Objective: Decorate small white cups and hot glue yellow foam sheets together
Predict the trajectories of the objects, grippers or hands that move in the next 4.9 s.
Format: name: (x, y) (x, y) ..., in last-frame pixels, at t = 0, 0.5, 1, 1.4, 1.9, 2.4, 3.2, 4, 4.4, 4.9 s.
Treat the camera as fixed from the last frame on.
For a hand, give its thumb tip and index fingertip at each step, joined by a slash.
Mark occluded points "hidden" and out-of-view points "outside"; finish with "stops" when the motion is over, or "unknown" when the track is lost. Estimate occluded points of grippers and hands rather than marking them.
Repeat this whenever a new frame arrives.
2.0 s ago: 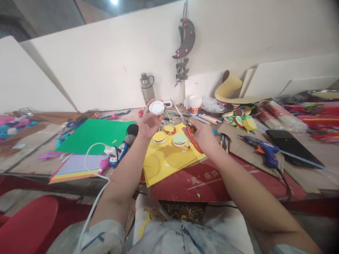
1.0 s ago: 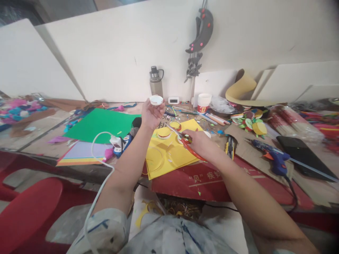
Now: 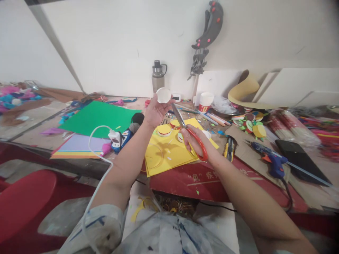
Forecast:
small white paper cup base: (164, 95) (168, 96) (172, 98) (173, 99) (174, 100) (174, 99) (160, 92) (182, 106) (189, 115) (182, 110)
red and yellow handled scissors: (185, 131) (187, 134) (188, 133) (189, 134) (189, 134) (190, 134) (188, 149) (184, 154) stops
left hand: (153, 89)/(165, 89) (157, 90)/(168, 90) (162, 92)/(172, 92) (165, 93)/(172, 92) (166, 93)/(174, 93) (167, 93)/(176, 96) (154, 89)/(160, 85) (180, 101)/(183, 99) (189, 111)/(190, 112) (176, 102)/(187, 106)
right hand: (175, 131)/(182, 135) (177, 134)/(182, 139) (177, 131)/(186, 140) (178, 131)/(187, 141) (180, 131)/(187, 140) (181, 132)/(188, 140) (178, 149)/(183, 150) (190, 126)/(186, 124) (194, 123)/(190, 127) (177, 139)/(182, 147)

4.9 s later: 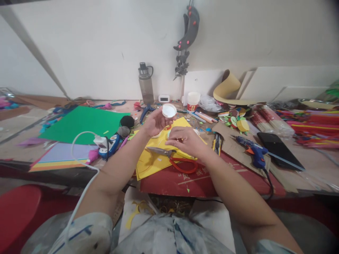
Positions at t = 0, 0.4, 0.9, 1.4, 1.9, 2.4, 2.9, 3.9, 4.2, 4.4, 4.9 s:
small white paper cup base: (169, 111) (175, 117) (185, 115) (181, 117) stops
red cup base with yellow top: (154, 132) (154, 132) (154, 132) (155, 133) (173, 116) (177, 117) (179, 119) stops
left hand: (163, 103)/(173, 106) (170, 108)/(178, 113) (161, 107)/(163, 112) (161, 122)/(162, 122) (169, 114)/(169, 112) (182, 121)/(176, 115) (186, 127)/(187, 113) (185, 127)/(185, 112) (184, 128)/(186, 112) (183, 129)/(186, 112) (183, 126)/(186, 113)
right hand: (163, 141)/(170, 147) (176, 126)/(177, 111) (179, 121)/(188, 110) (179, 122)/(182, 112) (179, 118)/(184, 116) (182, 116)/(187, 117) (181, 116)/(187, 114) (181, 124)/(185, 115) (180, 125)/(184, 116) (178, 124)/(184, 115) (182, 123)/(186, 116)

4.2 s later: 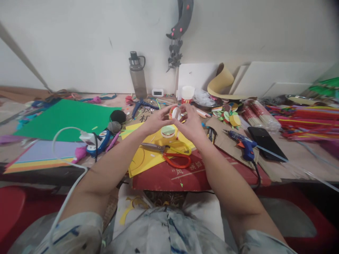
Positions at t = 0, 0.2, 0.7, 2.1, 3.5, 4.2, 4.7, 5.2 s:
small white paper cup base: (176, 113) (176, 113) (175, 114) (169, 108) (172, 112) stops
left hand: (177, 124)/(180, 106) (176, 124)/(179, 106) (176, 121)/(180, 108) (172, 112)/(168, 105) (175, 119)/(171, 111) (175, 119)/(171, 111) (175, 117)/(172, 108) (175, 121)/(172, 104)

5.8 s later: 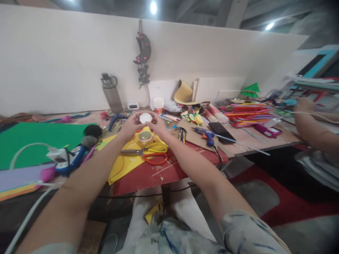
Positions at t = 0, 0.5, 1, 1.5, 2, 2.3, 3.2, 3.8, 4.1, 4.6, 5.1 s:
left hand: (148, 125)/(144, 114) (148, 124)/(145, 114) (148, 125)/(145, 112) (151, 127)/(145, 112) (145, 116)/(146, 118) (144, 114)/(146, 119) (145, 117)/(146, 119) (145, 116)/(148, 119) (145, 117)/(148, 119) (146, 117)/(147, 119) (147, 119)/(148, 118)
right hand: (145, 123)/(146, 114) (144, 122)/(147, 114) (143, 124)/(148, 112) (149, 120)/(150, 120) (150, 120)/(151, 119) (149, 120)/(151, 120) (148, 121)/(149, 120) (150, 121)/(147, 120) (150, 121)/(147, 120) (150, 119)/(151, 118) (151, 119)/(152, 118)

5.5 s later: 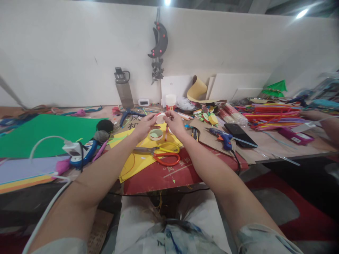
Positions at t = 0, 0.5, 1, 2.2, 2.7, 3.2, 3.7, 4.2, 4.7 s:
left hand: (160, 115)/(161, 116) (161, 117)/(161, 116) (161, 117)/(161, 114) (160, 117)/(160, 117) (158, 114)/(158, 115) (157, 113)/(160, 114) (154, 109)/(158, 113) stops
right hand: (163, 117)/(164, 116) (163, 117)/(164, 116) (162, 116)/(164, 115) (162, 118)/(163, 116) (162, 119)/(164, 111) (162, 119)/(163, 112) (160, 117)/(162, 110) (157, 121)/(159, 107) (157, 124)/(156, 111)

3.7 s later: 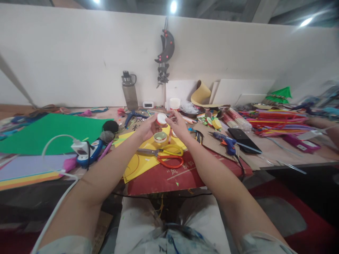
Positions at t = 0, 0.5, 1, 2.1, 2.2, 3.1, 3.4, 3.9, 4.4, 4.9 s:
left hand: (159, 111)/(163, 116) (159, 110)/(164, 115) (160, 111)/(164, 116) (162, 116)/(164, 115) (162, 117)/(163, 115) (165, 120)/(166, 114) (164, 119)/(164, 115) (164, 119)/(165, 117) (163, 121)/(164, 116) (161, 122)/(163, 115)
right hand: (165, 119)/(166, 112) (162, 123)/(164, 110) (161, 127)/(161, 113) (165, 126)/(163, 114) (165, 126)/(164, 114) (163, 126)/(163, 115) (162, 127)/(163, 113) (162, 129)/(163, 116) (160, 127)/(165, 117) (159, 127)/(164, 115)

